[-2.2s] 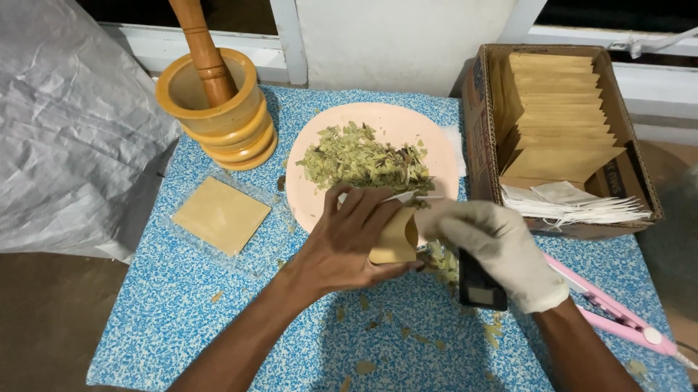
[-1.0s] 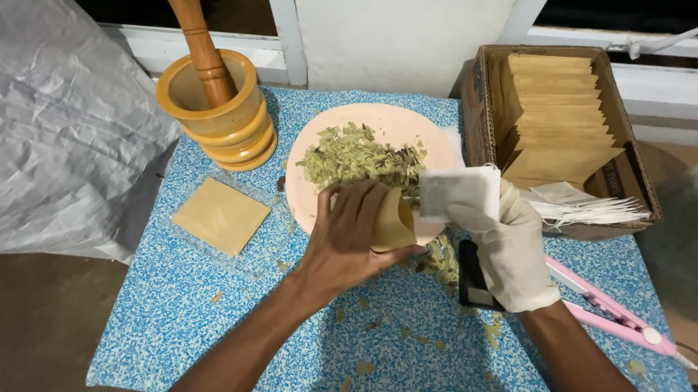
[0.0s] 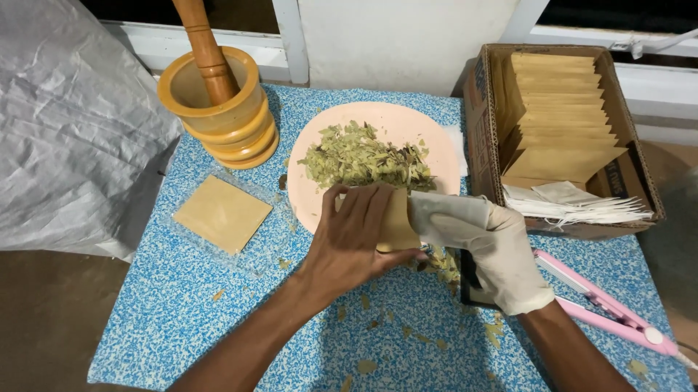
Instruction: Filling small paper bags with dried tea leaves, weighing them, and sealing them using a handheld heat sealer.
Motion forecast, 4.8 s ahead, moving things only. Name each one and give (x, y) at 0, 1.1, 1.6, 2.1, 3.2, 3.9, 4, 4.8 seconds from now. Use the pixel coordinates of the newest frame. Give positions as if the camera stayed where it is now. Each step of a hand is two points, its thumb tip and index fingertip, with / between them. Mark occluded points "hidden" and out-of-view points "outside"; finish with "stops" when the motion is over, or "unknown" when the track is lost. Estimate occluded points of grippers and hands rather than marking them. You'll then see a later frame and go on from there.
brown kraft paper pouch: (387, 220) (390, 221) (390, 223) (387, 221) (401, 256) (409, 269) (414, 275) (411, 268)
filled white tea bag: (445, 218) (446, 223) (442, 217) (431, 217) (439, 273) hidden hidden hidden
left hand: (426, 261)/(391, 193) (427, 264)/(391, 191) (429, 267)/(395, 195) (424, 265)/(394, 191) (422, 312)/(425, 221) (432, 325)/(442, 234) (437, 328)/(449, 238) (432, 321)/(441, 234)
right hand: (435, 222)/(431, 201) (434, 232)/(423, 207) (431, 224)/(423, 202) (448, 203)/(438, 186) (461, 269)/(430, 263) (452, 293)/(452, 291) (435, 309)/(466, 292) (458, 281)/(419, 267)

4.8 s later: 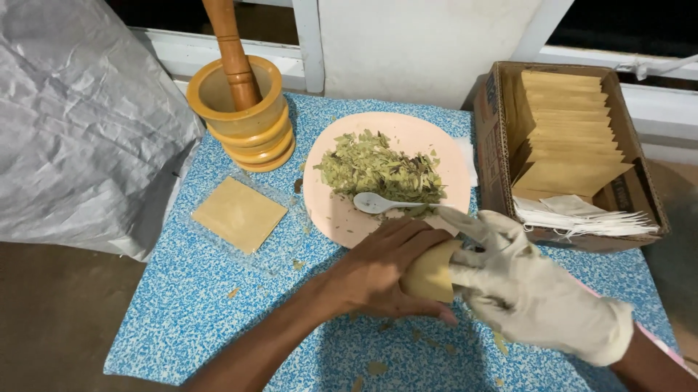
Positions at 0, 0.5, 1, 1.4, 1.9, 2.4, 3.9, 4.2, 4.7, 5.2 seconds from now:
brown kraft paper pouch: (424, 271) (425, 269) (426, 274) (427, 274) (425, 278) (425, 271) (407, 237) (405, 233) (414, 255) (413, 252)
left hand: (446, 322)/(453, 240) (451, 318)/(454, 235) (449, 323)/(459, 235) (450, 324)/(456, 240) (450, 324)/(459, 243) (448, 318)/(457, 235) (438, 290)/(424, 201) (437, 283)/(421, 196) (443, 308)/(440, 222) (438, 310)/(435, 213)
right hand: (470, 285)/(437, 267) (476, 290)/(441, 267) (471, 275)/(464, 295) (443, 292)/(441, 274) (440, 317)/(477, 312) (452, 268)/(435, 272) (448, 223)/(436, 214) (441, 233)/(434, 223) (445, 264)/(453, 288) (478, 288)/(430, 272)

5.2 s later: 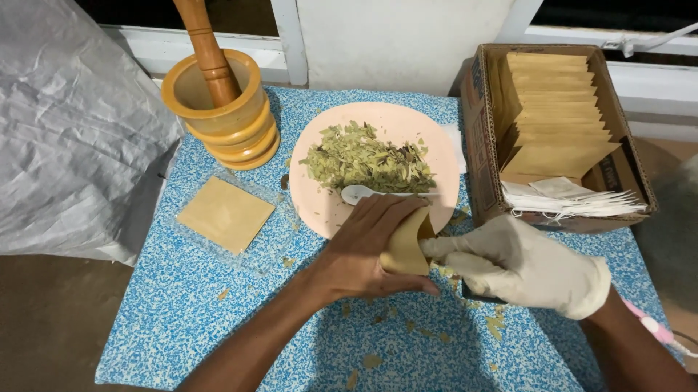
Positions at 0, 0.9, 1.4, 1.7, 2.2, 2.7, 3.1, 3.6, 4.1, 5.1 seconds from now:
brown kraft paper pouch: (402, 244) (401, 242) (403, 232) (411, 229) (415, 253) (416, 258) (419, 263) (418, 257) (417, 247) (416, 239)
left hand: (430, 301)/(423, 204) (430, 296)/(423, 204) (436, 280)/(412, 195) (432, 251)/(412, 193) (423, 226)/(422, 222) (413, 217)/(402, 240) (413, 232)/(414, 223) (404, 223)/(411, 224) (408, 217)/(412, 214) (406, 215)/(412, 210)
right hand: (468, 279)/(421, 263) (466, 241)/(425, 248) (423, 246)/(406, 235) (420, 247)/(418, 218) (412, 240)/(416, 223) (419, 237)/(418, 220) (421, 234)/(422, 219) (420, 231)/(422, 215) (432, 229)/(433, 212) (428, 226)/(430, 210)

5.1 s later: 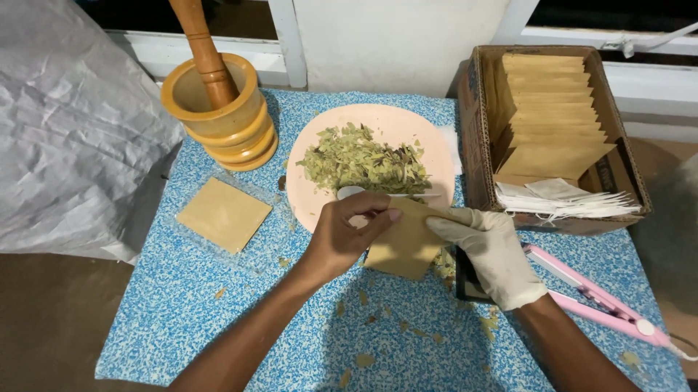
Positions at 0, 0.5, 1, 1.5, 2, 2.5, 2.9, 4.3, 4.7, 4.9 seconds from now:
brown kraft paper pouch: (407, 238) (410, 234) (407, 231) (407, 229) (406, 221) (409, 224) (409, 225) (408, 247) stops
pink handheld heat sealer: (595, 299) (595, 299) (595, 299) (595, 299) (595, 299) (581, 292) (545, 261) (457, 223) stops
left hand: (396, 215)/(403, 210) (395, 215)/(402, 212) (391, 211)/(396, 212) (393, 213)/(399, 212) (386, 209)/(392, 208) (388, 211)/(395, 210) (387, 211)/(394, 214) (403, 238)/(411, 225) stops
right hand: (419, 226)/(422, 210) (425, 222)/(429, 204) (426, 218)/(429, 198) (422, 219)/(425, 202) (558, 289)/(572, 241) (552, 314)/(552, 266) (529, 285)/(537, 239) (442, 247)/(452, 220) (437, 246)/(444, 223) (438, 245)/(447, 227)

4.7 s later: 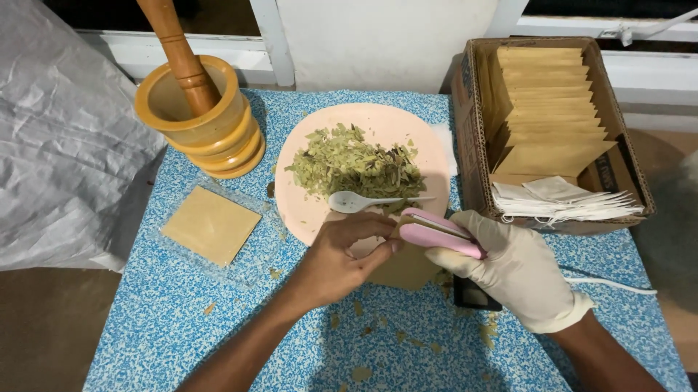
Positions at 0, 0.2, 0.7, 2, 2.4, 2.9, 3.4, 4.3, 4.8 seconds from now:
brown kraft paper pouch: (406, 259) (405, 260) (406, 259) (413, 246) stops
pink handheld heat sealer: (454, 238) (453, 237) (455, 236) (457, 228) stops
right hand: (434, 253)/(441, 228) (434, 252)/(444, 231) (437, 255)/(449, 230) (443, 241)/(473, 243) (447, 237)/(446, 222) (450, 230)/(448, 220) (449, 233)/(445, 219) (448, 235)/(453, 232) (447, 235)/(450, 231)

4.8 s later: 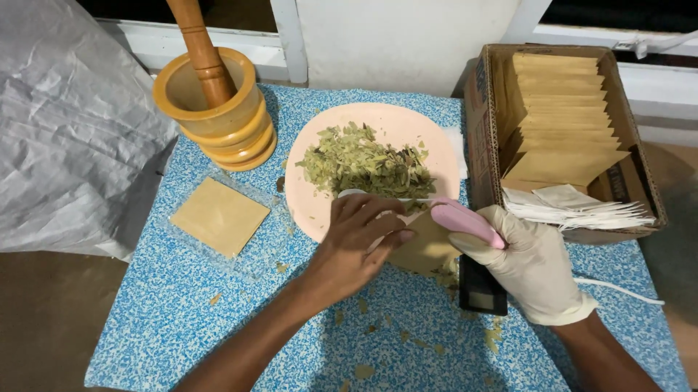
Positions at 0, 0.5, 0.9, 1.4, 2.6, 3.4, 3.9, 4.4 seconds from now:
right hand: (458, 238)/(460, 234) (457, 238)/(460, 234) (458, 237)/(459, 232) (458, 233)/(471, 241) (455, 228)/(487, 254) (454, 230)/(477, 253) (454, 229)/(461, 241) (451, 234)/(443, 213)

